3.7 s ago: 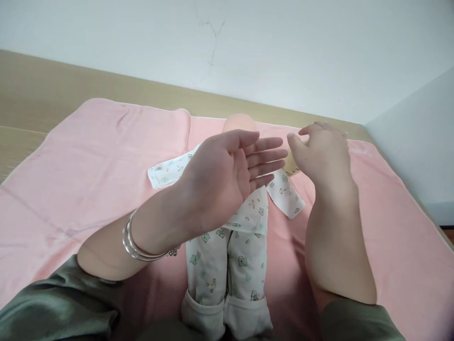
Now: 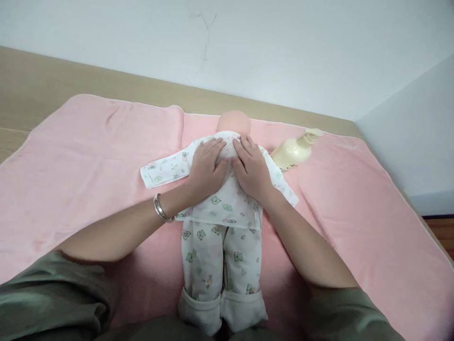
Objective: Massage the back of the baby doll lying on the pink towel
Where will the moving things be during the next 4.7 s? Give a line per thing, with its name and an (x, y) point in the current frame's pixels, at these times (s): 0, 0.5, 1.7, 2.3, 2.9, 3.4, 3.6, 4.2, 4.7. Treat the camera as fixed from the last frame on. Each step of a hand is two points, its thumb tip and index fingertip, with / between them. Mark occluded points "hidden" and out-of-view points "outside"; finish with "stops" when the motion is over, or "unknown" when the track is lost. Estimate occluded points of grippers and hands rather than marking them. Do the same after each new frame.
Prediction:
left hand: (224, 157)/(229, 144) (218, 151)/(224, 143) (217, 153)/(222, 141) (218, 150)/(219, 140) (222, 157)/(224, 143) (229, 169)/(231, 150) (219, 155)/(220, 140) (225, 161)/(227, 144) (224, 156)/(219, 140)
right hand: (234, 156)/(232, 140) (222, 166)/(215, 148) (218, 176)/(216, 153) (226, 168)/(237, 147) (229, 166)/(234, 148) (233, 155)/(243, 136) (231, 162)/(239, 146) (235, 154)/(241, 140) (235, 156)/(242, 142)

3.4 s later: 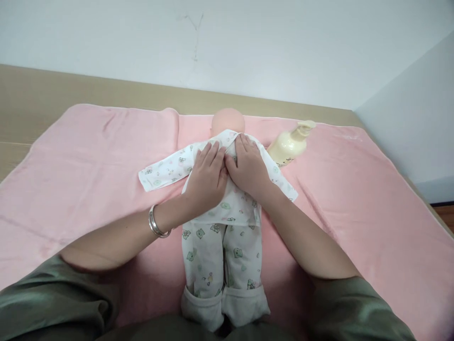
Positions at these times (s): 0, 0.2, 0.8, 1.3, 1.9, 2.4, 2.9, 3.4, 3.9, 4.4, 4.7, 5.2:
left hand: (224, 167)/(225, 148) (214, 154)/(215, 139) (220, 159)/(221, 142) (219, 154)/(214, 139) (217, 154)/(215, 140) (219, 156)/(218, 141) (223, 165)/(225, 149) stops
right hand: (228, 153)/(237, 133) (226, 160)/(234, 144) (229, 152)/(236, 138) (230, 153)/(236, 139) (227, 156)/(235, 135) (226, 162)/(233, 146) (227, 156)/(232, 137) stops

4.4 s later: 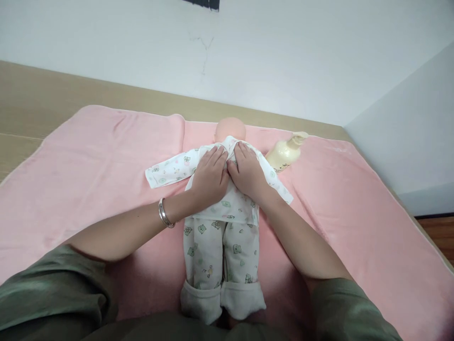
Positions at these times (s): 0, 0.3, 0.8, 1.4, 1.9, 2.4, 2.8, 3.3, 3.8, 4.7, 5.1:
left hand: (225, 168)/(228, 152) (225, 167)/(228, 152) (224, 167)/(228, 152) (224, 167)/(226, 152) (224, 166)/(228, 153) (216, 154)/(213, 143) (219, 154)/(220, 145) (217, 153)/(217, 143) (217, 154)/(219, 142) (220, 159)/(220, 144) (216, 157)/(220, 146)
right hand: (230, 160)/(233, 144) (230, 159)/(233, 144) (229, 159)/(233, 144) (229, 160)/(234, 143) (229, 159)/(233, 143) (229, 163)/(234, 148) (230, 158)/(232, 142) (229, 166)/(230, 151) (228, 168)/(234, 153) (226, 169)/(227, 152) (229, 159)/(233, 142)

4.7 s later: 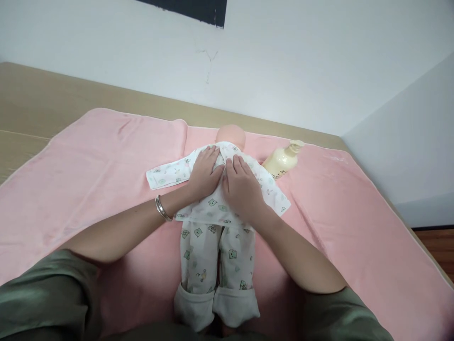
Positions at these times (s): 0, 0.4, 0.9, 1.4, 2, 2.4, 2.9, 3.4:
left hand: (220, 163)/(220, 149) (216, 162)/(220, 151) (213, 162)/(216, 151) (213, 162)/(216, 152) (214, 162)/(219, 154) (213, 162)/(219, 155) (213, 160)/(216, 143) (259, 108)/(271, 119)
right hand: (225, 173)/(227, 157) (228, 164)/(233, 148) (225, 165)/(227, 147) (227, 168)/(226, 146) (226, 168)/(227, 148) (226, 169)/(227, 146) (298, 136)/(297, 110) (277, 134)/(292, 113)

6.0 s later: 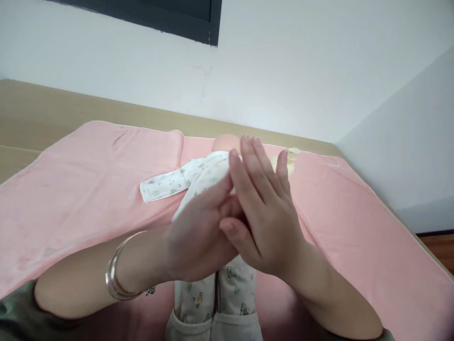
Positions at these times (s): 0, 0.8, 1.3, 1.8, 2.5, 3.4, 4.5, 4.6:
baby doll in white patterned pajamas: (216, 237) (216, 237) (217, 230) (216, 230) (216, 231) (218, 229) (216, 226) (216, 225)
left hand: (247, 172)/(273, 173) (212, 154)/(239, 157) (213, 156)/(218, 149) (214, 167)/(218, 159) (214, 166)/(216, 159) (222, 173)/(222, 163) (216, 169)/(216, 159) (216, 169)/(216, 159)
right hand: (217, 222)/(221, 156) (220, 233)/(208, 189) (222, 185)/(215, 170) (216, 190)/(218, 170) (222, 183)/(226, 166) (227, 171)/(231, 159) (223, 177)/(231, 159) (222, 177)/(230, 160)

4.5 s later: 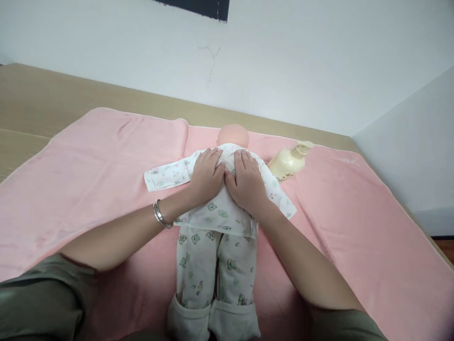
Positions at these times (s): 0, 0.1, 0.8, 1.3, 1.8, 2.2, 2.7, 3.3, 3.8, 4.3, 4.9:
left hand: (220, 161)/(221, 151) (220, 161)/(221, 151) (218, 156)/(220, 147) (222, 162)/(226, 152) (226, 172)/(231, 159) (218, 161)/(218, 150) (221, 167)/(223, 151) stops
right hand: (227, 170)/(236, 151) (227, 170)/(235, 151) (222, 178)/(228, 160) (228, 171)/(236, 154) (235, 162)/(231, 148) (225, 174)/(227, 158) (228, 171)/(235, 155) (239, 160)/(235, 144) (232, 164)/(230, 145) (230, 172)/(227, 148) (227, 174)/(221, 158)

